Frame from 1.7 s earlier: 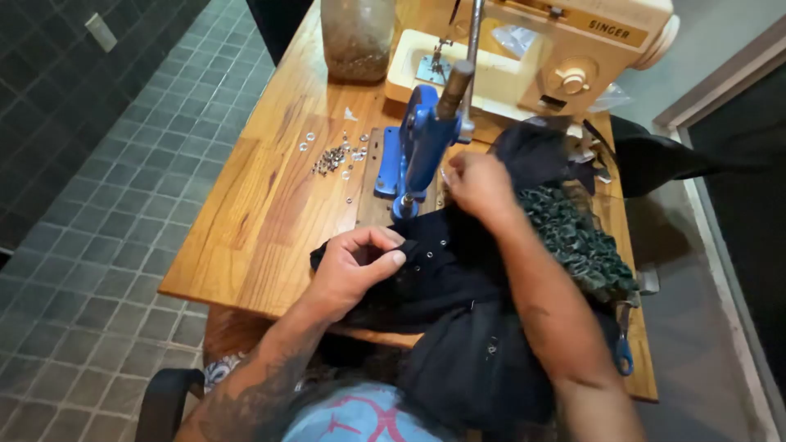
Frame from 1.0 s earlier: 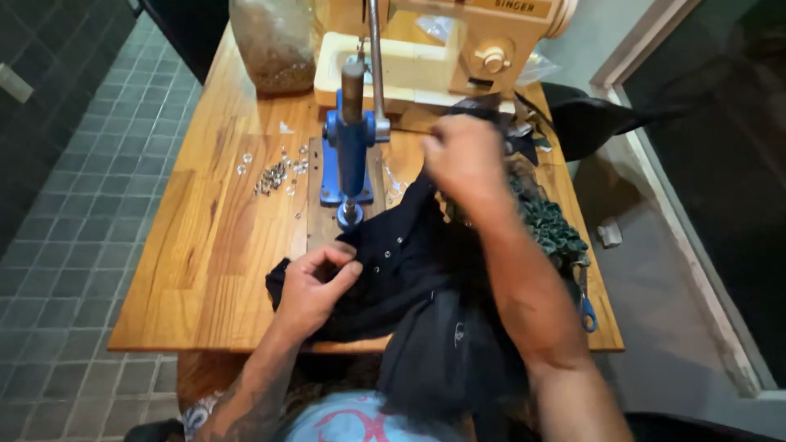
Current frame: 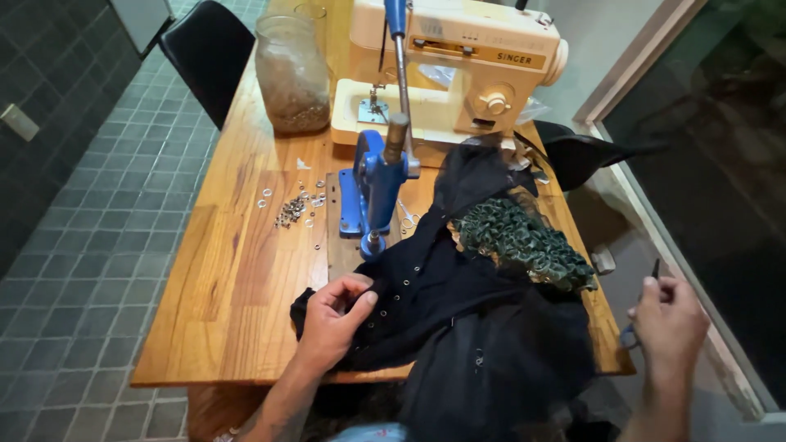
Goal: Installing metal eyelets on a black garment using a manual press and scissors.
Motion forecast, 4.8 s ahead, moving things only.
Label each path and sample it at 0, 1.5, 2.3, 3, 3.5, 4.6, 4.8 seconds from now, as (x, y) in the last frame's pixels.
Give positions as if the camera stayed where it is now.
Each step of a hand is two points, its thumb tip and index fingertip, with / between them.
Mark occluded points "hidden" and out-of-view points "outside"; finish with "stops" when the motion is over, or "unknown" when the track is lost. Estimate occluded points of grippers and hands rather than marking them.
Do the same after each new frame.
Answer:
black garment with eyelets and green ruffles: (464, 289) (446, 289) (450, 288) (449, 285) (455, 287) (459, 277) (464, 279)
blue-handled scissors: (641, 313) hidden (411, 360) (397, 336) (415, 331) (441, 305) (446, 301)
left hand: (373, 295)/(368, 297) (343, 281)/(355, 279) (370, 299)/(362, 297) (379, 305)/(374, 303) (368, 293)/(372, 295) (377, 289)/(378, 310) (387, 297)/(384, 302)

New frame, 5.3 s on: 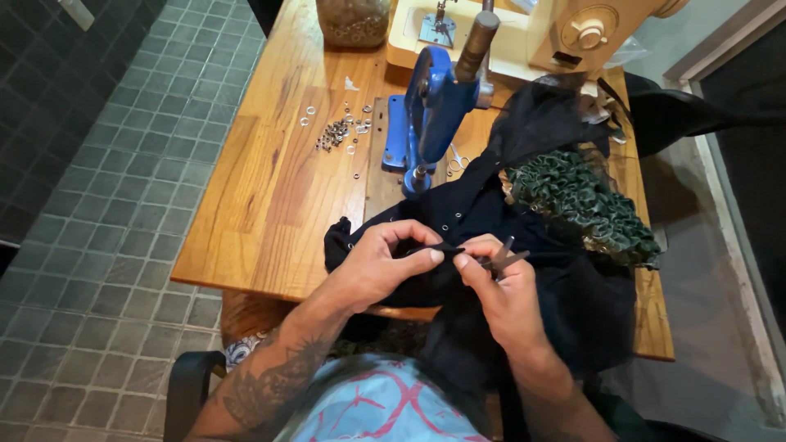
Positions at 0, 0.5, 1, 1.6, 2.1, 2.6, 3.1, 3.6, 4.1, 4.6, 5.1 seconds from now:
blue-handled scissors: (497, 264) (498, 262) (437, 280) (440, 279) (452, 282) (458, 281) (461, 284) (459, 282) (456, 281) (468, 272) (481, 246)
left hand: (438, 262)/(438, 250) (441, 257)/(442, 247) (424, 228)/(428, 230) (430, 240)/(429, 234) (432, 245)/(432, 247) (436, 254)/(435, 255) (428, 241)/(432, 260) (428, 239)/(427, 257) (430, 245)/(428, 261) (430, 243)/(438, 248) (406, 221)/(416, 210)
right hand: (457, 259)/(458, 264) (458, 257)/(458, 259) (448, 311)/(438, 272) (444, 313)/(437, 267) (458, 321)/(448, 279) (468, 321)/(454, 280) (469, 322)/(454, 287) (467, 323)/(452, 284) (464, 322)/(450, 279) (472, 306)/(460, 270) (483, 283)/(481, 241)

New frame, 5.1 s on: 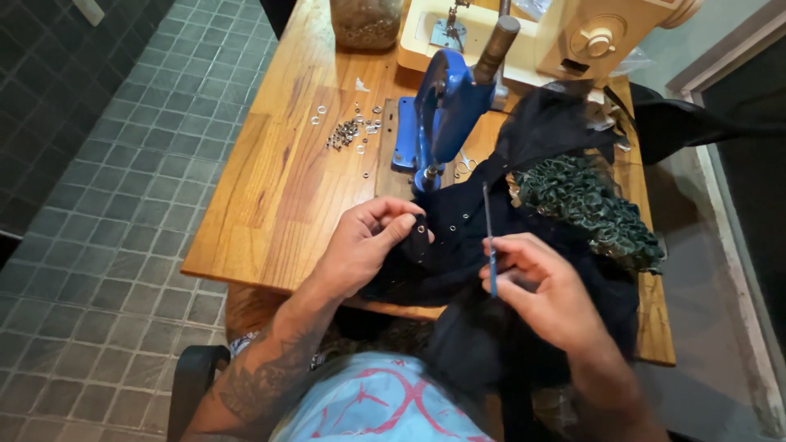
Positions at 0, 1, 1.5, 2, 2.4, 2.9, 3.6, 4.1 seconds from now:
black garment with eyelets and green ruffles: (516, 227) (511, 255) (521, 246) (524, 236) stops
blue-handled scissors: (491, 246) (601, 287) (646, 304) stops
left hand: (418, 219)/(427, 209) (388, 234)/(397, 231) (431, 250)/(431, 206) (423, 264)/(422, 240) (418, 264)/(420, 245) (429, 245)/(434, 236) (445, 256)/(446, 243) (422, 267)/(426, 249)
right hand: (491, 283)/(490, 241) (649, 319)/(651, 323) (439, 270)/(446, 236) (452, 255)/(455, 242) (463, 253)/(458, 247) (460, 251)/(453, 246) (459, 252)/(454, 251) (447, 262)/(454, 259)

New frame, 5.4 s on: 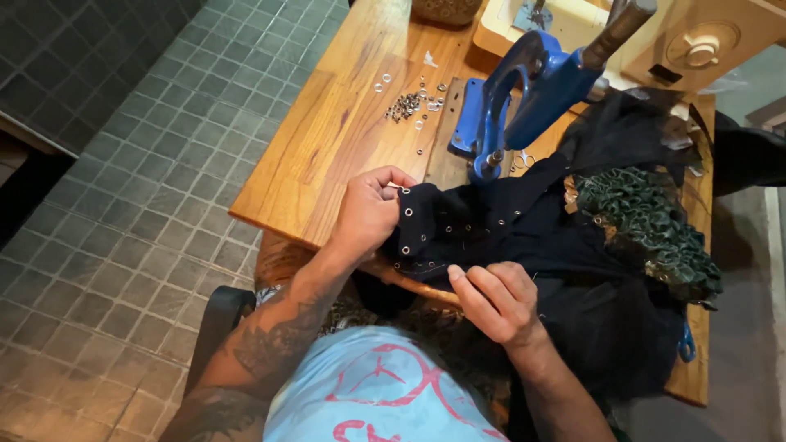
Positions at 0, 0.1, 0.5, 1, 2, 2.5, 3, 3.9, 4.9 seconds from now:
black garment with eyelets and green ruffles: (553, 252) (554, 251) (565, 248) (578, 257) stops
left hand: (424, 198)/(419, 190) (424, 200)/(419, 191) (437, 215)/(435, 207) (431, 234)/(429, 226) (426, 220)/(427, 210) stops
right hand: (451, 291)/(451, 276) (449, 289)/(450, 275) (434, 279)/(434, 264) (478, 240)/(477, 230) (458, 243)/(462, 238) stops

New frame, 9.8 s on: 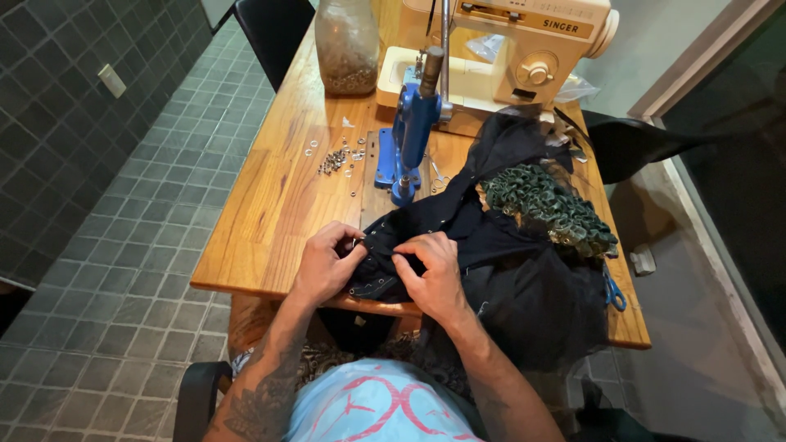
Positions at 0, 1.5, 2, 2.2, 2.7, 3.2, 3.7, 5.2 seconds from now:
black garment with eyelets and green ruffles: (489, 246) (438, 253) (462, 233) (457, 246) (432, 254) (439, 262) (443, 256) (454, 257)
left hand: (364, 246)/(364, 238) (229, 222)/(232, 227) (205, 205)/(212, 209) (221, 194)/(225, 204) (288, 228)/(284, 221) (305, 246)/(302, 242) (299, 249)/(296, 241) (292, 208)/(294, 220)
right hand: (394, 256)/(395, 250) (598, 176)/(598, 169) (734, 110)/(727, 104) (665, 131)/(668, 137) (535, 213)/(533, 165) (397, 243)/(394, 236) (391, 232)/(394, 234) (595, 259)/(581, 251)

